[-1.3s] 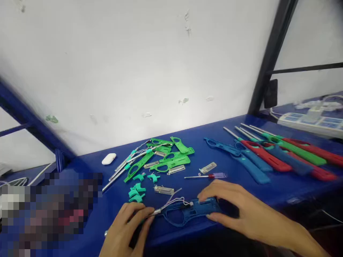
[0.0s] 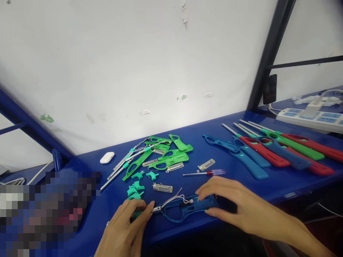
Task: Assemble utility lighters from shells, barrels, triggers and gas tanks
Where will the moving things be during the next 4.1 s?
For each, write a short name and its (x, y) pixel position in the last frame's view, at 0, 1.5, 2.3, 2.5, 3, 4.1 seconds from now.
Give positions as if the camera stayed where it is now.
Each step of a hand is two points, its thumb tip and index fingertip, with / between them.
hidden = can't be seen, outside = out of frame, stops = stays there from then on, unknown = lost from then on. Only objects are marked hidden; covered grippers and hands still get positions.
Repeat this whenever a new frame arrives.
blue lighter shell half: (190, 206) (184, 211) (182, 212) (181, 212) (182, 211) (185, 215)
metal barrel with teal collar and wires: (136, 215) (126, 221) (136, 215) stops
teal plastic trigger: (136, 196) (136, 196) (136, 197) (136, 197) (145, 204) (181, 208)
left hand: (147, 216)/(158, 202) (164, 206)/(170, 198) (147, 202)/(150, 191) (132, 197)/(131, 194) (136, 204)/(136, 202) (165, 204)/(176, 204)
right hand: (206, 213)/(198, 203) (185, 204)/(186, 207) (188, 213)/(188, 210) (188, 214)/(187, 210) (190, 208)/(186, 208) (192, 208)/(188, 208)

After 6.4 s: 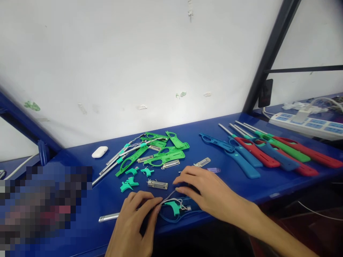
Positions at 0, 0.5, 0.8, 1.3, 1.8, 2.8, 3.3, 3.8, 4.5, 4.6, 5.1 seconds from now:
blue lighter shell half: (190, 210) (190, 210) (190, 210) (190, 210) (190, 210) (190, 210) (190, 210) (180, 217) (179, 216) (180, 216) (191, 209)
metal barrel with teal collar and wires: (118, 216) (118, 216) (118, 216) (119, 215) (120, 215) (120, 214) (120, 214) (124, 211) (123, 211) (125, 210) (128, 211)
left hand: (158, 205)/(163, 198) (158, 206)/(164, 200) (157, 205)/(164, 201) (157, 205)/(164, 203) (158, 204)/(165, 195) (158, 205)/(167, 197) (157, 205)/(167, 202) (152, 214)/(170, 199) (159, 205)/(171, 205) (163, 205)/(171, 206) (164, 210)/(174, 204)
right hand: (179, 188)/(173, 185) (178, 190)/(176, 196) (177, 199)/(172, 203) (175, 195)/(175, 200) (176, 199)/(173, 201) (177, 194)/(173, 199) (181, 198)/(175, 204) (185, 209)/(183, 208) (185, 211)/(184, 209) (185, 211)/(184, 209) (188, 201)/(179, 200)

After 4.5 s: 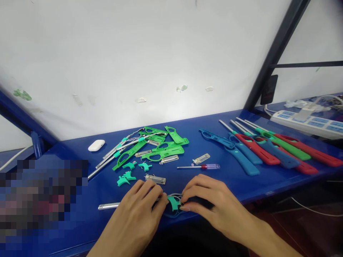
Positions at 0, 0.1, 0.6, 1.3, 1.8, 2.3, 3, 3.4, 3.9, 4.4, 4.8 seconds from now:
blue lighter shell half: (177, 213) (178, 213) (189, 206) (200, 203) (206, 202) (208, 201) (191, 209) (190, 211) (189, 213) stops
metal barrel with teal collar and wires: (118, 206) (120, 205) (123, 206) (129, 202) (129, 202) (127, 202) (128, 206) (127, 207) (127, 208) stops
teal plastic trigger: (174, 203) (174, 203) (174, 203) (174, 203) (181, 202) (185, 206) (185, 204) (184, 205) (183, 207) stops
left hand: (156, 200)/(168, 201) (160, 200)/(168, 201) (161, 206)/(171, 199) (164, 210)/(174, 201) (176, 204)/(181, 204) (169, 198)/(179, 204) (171, 201)/(183, 200) (172, 204)/(182, 202) (172, 203)/(182, 202) (169, 203)/(181, 203) (168, 203)/(181, 202)
right hand: (182, 207)/(182, 204) (182, 206)/(182, 205) (186, 196)/(177, 196) (190, 218)/(182, 199) (190, 217)/(182, 197) (191, 217)/(186, 196) (190, 204)/(185, 207) (188, 204)/(188, 207) (188, 205)/(192, 209) (189, 205)/(194, 207) (189, 209)/(194, 210)

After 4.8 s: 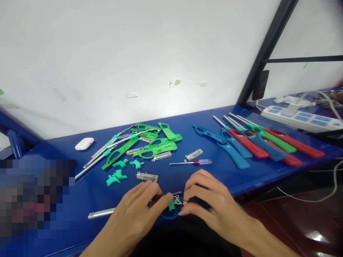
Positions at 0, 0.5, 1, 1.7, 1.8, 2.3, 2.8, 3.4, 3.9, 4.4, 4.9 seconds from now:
blue lighter shell half: (175, 213) (181, 211) (181, 210) (181, 210) (181, 210) (178, 213) (180, 211) (180, 211) stops
metal barrel with teal collar and wires: (113, 211) (111, 216) (114, 214) (115, 215) (115, 215) (115, 216) (114, 217) (117, 216) (116, 218) stops
left hand: (158, 202)/(172, 199) (162, 202)/(173, 198) (163, 204)/(176, 199) (158, 202)/(175, 199) (156, 200)/(175, 199) (151, 201)/(174, 198) (160, 207)/(175, 203) (151, 199)/(173, 194) (150, 199)/(170, 195) (158, 199)/(169, 195) (153, 202)/(168, 202)
right hand: (180, 206)/(185, 206) (183, 196)/(186, 206) (183, 194)/(184, 203) (184, 194)/(184, 204) (184, 194)/(184, 203) (185, 199)/(185, 206) (189, 204)/(186, 205) (189, 205)/(187, 206) (190, 203)/(187, 205) stops

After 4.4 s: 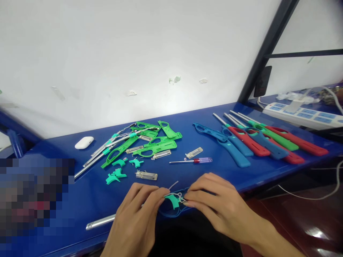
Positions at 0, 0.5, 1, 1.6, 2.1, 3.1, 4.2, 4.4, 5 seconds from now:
blue lighter shell half: (181, 208) (182, 207) (185, 205) (180, 197) stops
clear gas tank: (147, 175) (147, 175) (147, 175) (147, 175) (147, 175) (147, 175) (214, 116) stops
left hand: (157, 198)/(168, 194) (152, 200)/(168, 200) (157, 199)/(162, 185) (157, 202)/(166, 196) (158, 202)/(165, 198) (131, 166)/(138, 161) (187, 158)/(181, 157) (189, 158)/(182, 158) (187, 154)/(181, 158)
right hand: (189, 201)/(187, 203) (190, 200)/(186, 202) (191, 206)/(186, 201) (184, 187)/(179, 191) (181, 186)/(179, 191) (152, 176)/(153, 171) (216, 116)/(209, 119) (219, 114)/(212, 117) (219, 117)/(213, 119)

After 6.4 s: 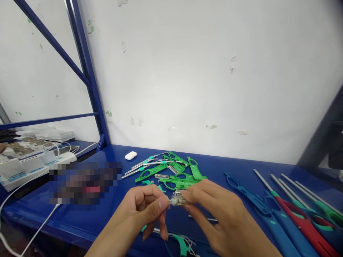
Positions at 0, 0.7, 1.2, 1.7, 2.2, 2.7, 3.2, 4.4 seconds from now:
clear gas tank: (180, 201) (174, 209) (193, 190) (210, 240) (210, 243) (210, 233) (209, 234) (207, 230)
tiny white ring fitting: (169, 202) (166, 211) hidden hidden hidden hidden hidden hidden
left hand: (171, 195)/(163, 217) (168, 201)/(160, 221) (171, 191)/(174, 214) (184, 225)/(192, 232) (189, 230)/(193, 244) (189, 228)/(198, 235) (192, 228)/(197, 235) (188, 225)/(195, 233)
right hand: (188, 201)/(181, 211) (190, 206)/(178, 220) (200, 193)/(185, 185) (201, 245)/(193, 232) (209, 236)/(196, 236) (209, 234)/(206, 233) (207, 237)/(202, 235) (205, 233)/(203, 230)

